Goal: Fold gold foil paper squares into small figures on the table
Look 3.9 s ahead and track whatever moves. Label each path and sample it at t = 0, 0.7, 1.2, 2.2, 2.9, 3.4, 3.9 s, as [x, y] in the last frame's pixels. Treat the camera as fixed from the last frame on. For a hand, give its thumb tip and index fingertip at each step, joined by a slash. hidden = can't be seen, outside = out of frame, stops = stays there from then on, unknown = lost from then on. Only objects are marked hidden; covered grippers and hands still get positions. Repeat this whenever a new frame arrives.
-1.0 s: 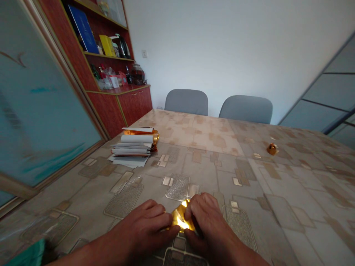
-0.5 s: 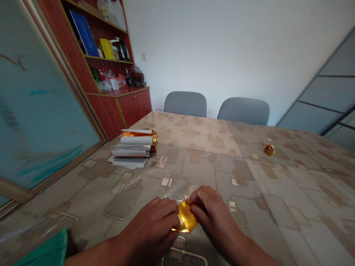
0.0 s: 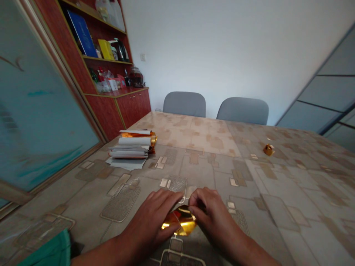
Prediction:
gold foil paper sheet: [180, 221] [180, 218] [177, 195] [199, 198] [200, 229] [195, 233] [200, 235]
left hand: [178, 221]/[184, 201] [180, 206]/[177, 218] [172, 181]/[174, 191] [179, 194]/[184, 197] [193, 224]/[192, 235] [187, 236]/[185, 246] [193, 261]/[189, 255]
right hand: [192, 210]/[192, 213] [189, 208]/[190, 216] [182, 221]/[184, 212] [213, 219]/[207, 180] [205, 234]/[211, 244] [203, 248]/[206, 250] [208, 247]/[206, 252]

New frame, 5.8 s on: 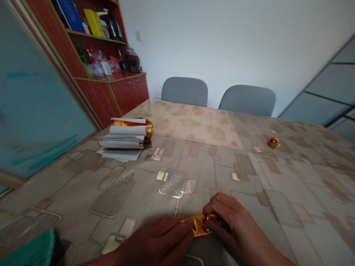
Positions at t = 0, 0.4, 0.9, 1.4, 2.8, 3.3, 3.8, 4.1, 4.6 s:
left hand: [184, 248]/[196, 238] [184, 235]/[195, 226] [192, 246]/[201, 232] [191, 244]/[201, 234] outside/[202, 237] outside/[191, 239] [191, 236]/[195, 238] [193, 236]/[197, 240] [184, 235]/[200, 237]
right hand: [205, 220]/[208, 228] [206, 221]/[209, 227] [204, 223]/[208, 227] [205, 221]/[208, 224] outside/[202, 233] outside/[202, 231] [210, 225]/[204, 233] [206, 219]/[202, 222] [204, 225]/[207, 226]

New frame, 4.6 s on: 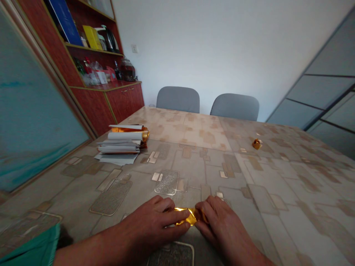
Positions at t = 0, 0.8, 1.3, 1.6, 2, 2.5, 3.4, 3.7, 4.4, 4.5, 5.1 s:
gold foil paper sheet: [189, 216] [189, 218] [189, 216] [190, 217] [186, 216] [183, 212] [182, 203] [185, 212] [186, 205] [192, 199] [186, 210]
left hand: [177, 227]/[191, 228] [170, 235]/[188, 230] [169, 251]/[193, 230] [169, 256]/[193, 231] [181, 226]/[182, 222] [178, 219]/[180, 214] [175, 192]/[172, 204] [181, 209]/[183, 211] [171, 184]/[175, 190] [167, 174]/[171, 175] [181, 194]/[183, 200]
right hand: [195, 220]/[197, 220] [199, 221]/[194, 221] [207, 243]/[191, 227] [208, 256]/[189, 226] [197, 219]/[192, 226] [195, 213]/[191, 213] [193, 202]/[198, 216] [193, 209]/[195, 224] [195, 200]/[202, 214] [197, 196]/[204, 209] [198, 195]/[193, 207]

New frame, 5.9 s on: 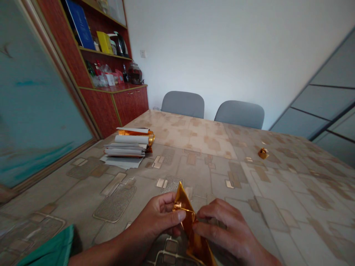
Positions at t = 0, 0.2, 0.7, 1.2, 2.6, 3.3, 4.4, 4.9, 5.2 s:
gold foil paper sheet: [190, 222] [190, 221] [190, 221] [190, 220] [191, 220] [190, 223] [196, 210] [191, 218] [188, 216]
left hand: [190, 212]/[192, 208] [190, 214]/[191, 213] [188, 203]/[191, 216] [188, 203]/[190, 216] [189, 207]/[191, 212] [191, 215]/[177, 215] [191, 213]/[191, 222] [188, 208]/[177, 209] [188, 207]/[176, 191]
right hand: [200, 236]/[191, 230] [200, 237]/[191, 232] [202, 230]/[194, 227] [202, 227]/[193, 225] [202, 233]/[192, 228] [192, 223]/[199, 227] [194, 221]/[190, 230] [194, 246]/[184, 230] unknown

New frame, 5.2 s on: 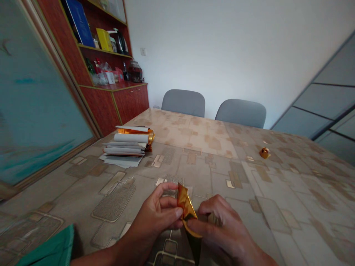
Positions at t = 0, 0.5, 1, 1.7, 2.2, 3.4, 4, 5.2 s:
gold foil paper sheet: [188, 216] [186, 215] [186, 210] [188, 211] [187, 211] [184, 211] [184, 210] [185, 205]
left hand: [188, 208]/[176, 191] [189, 211]/[183, 200] [190, 219]/[186, 208] [194, 218]/[192, 213] [194, 220]/[195, 216] [192, 213]/[192, 212] [192, 212]/[189, 212] [191, 207]/[188, 203]

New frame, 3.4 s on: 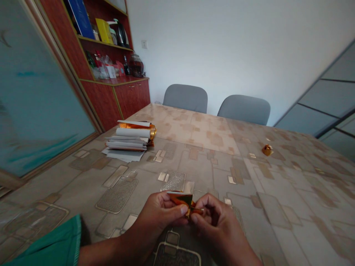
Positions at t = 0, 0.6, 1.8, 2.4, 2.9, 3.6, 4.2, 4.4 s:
left hand: [195, 207]/[194, 206] [195, 206]/[191, 206] [193, 201]/[190, 198] [193, 202]/[190, 198] [192, 203]/[189, 198] [193, 203]/[189, 200] [192, 203]/[177, 203] [191, 204]/[192, 210]
right hand: [187, 215]/[196, 218] [188, 219]/[198, 212] [199, 207]/[198, 214] [201, 204]/[197, 218] [193, 210]/[196, 221] [198, 207]/[197, 222] [196, 212]/[198, 226] [198, 209]/[200, 222]

